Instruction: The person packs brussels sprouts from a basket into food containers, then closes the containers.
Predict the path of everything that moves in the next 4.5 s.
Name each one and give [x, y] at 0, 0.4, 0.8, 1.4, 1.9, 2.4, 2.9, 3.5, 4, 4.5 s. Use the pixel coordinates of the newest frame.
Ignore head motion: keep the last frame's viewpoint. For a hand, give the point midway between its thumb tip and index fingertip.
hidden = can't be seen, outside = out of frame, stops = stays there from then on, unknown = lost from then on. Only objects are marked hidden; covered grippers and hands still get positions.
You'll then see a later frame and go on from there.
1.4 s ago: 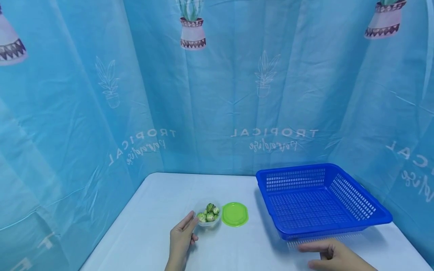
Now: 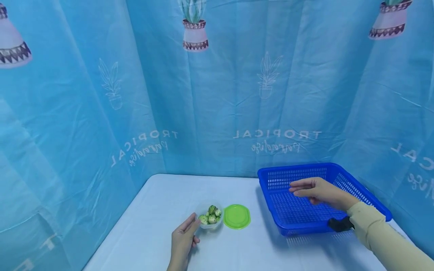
small pale green brussels sprout: hidden hidden hidden hidden [293, 235] [293, 233] [290, 225] [289, 209] [285, 196] [275, 193]
right hand: [288, 188] [283, 189] [279, 199] [285, 228] [286, 233] [284, 231] [282, 221] [282, 203] [280, 192] [270, 188]

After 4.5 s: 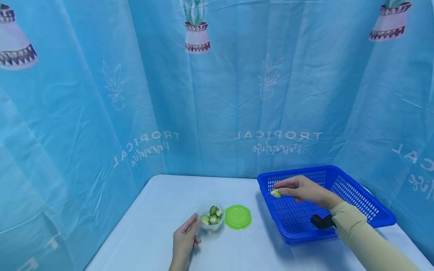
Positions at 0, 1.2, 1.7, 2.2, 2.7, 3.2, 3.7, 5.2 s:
small pale green brussels sprout: [276, 193] [222, 199] [211, 209] [205, 212] stops
green plastic container lid: [238, 217] [238, 217] [238, 217] [238, 217] [238, 217] [238, 217] [240, 216] [243, 209]
left hand: [195, 215] [194, 215] [194, 215] [194, 215] [190, 212] [224, 226] [229, 228] [235, 218]
right hand: [271, 188] [218, 195] [206, 205] [206, 205] [222, 200] [237, 209] [241, 215] [241, 212]

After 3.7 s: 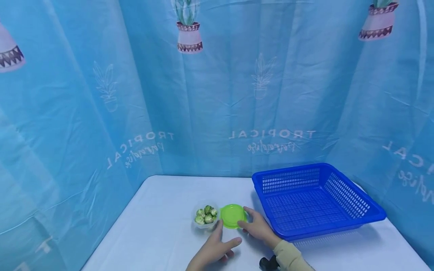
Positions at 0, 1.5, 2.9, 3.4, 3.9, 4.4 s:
green plastic container lid: [233, 215] [235, 209] [233, 218] [221, 215] [209, 212] [203, 213]
left hand: [225, 227] [230, 218] [217, 211] [203, 212] [191, 209] [187, 208]
right hand: [236, 214] [236, 211] [237, 210] [224, 205] [215, 203] [208, 204]

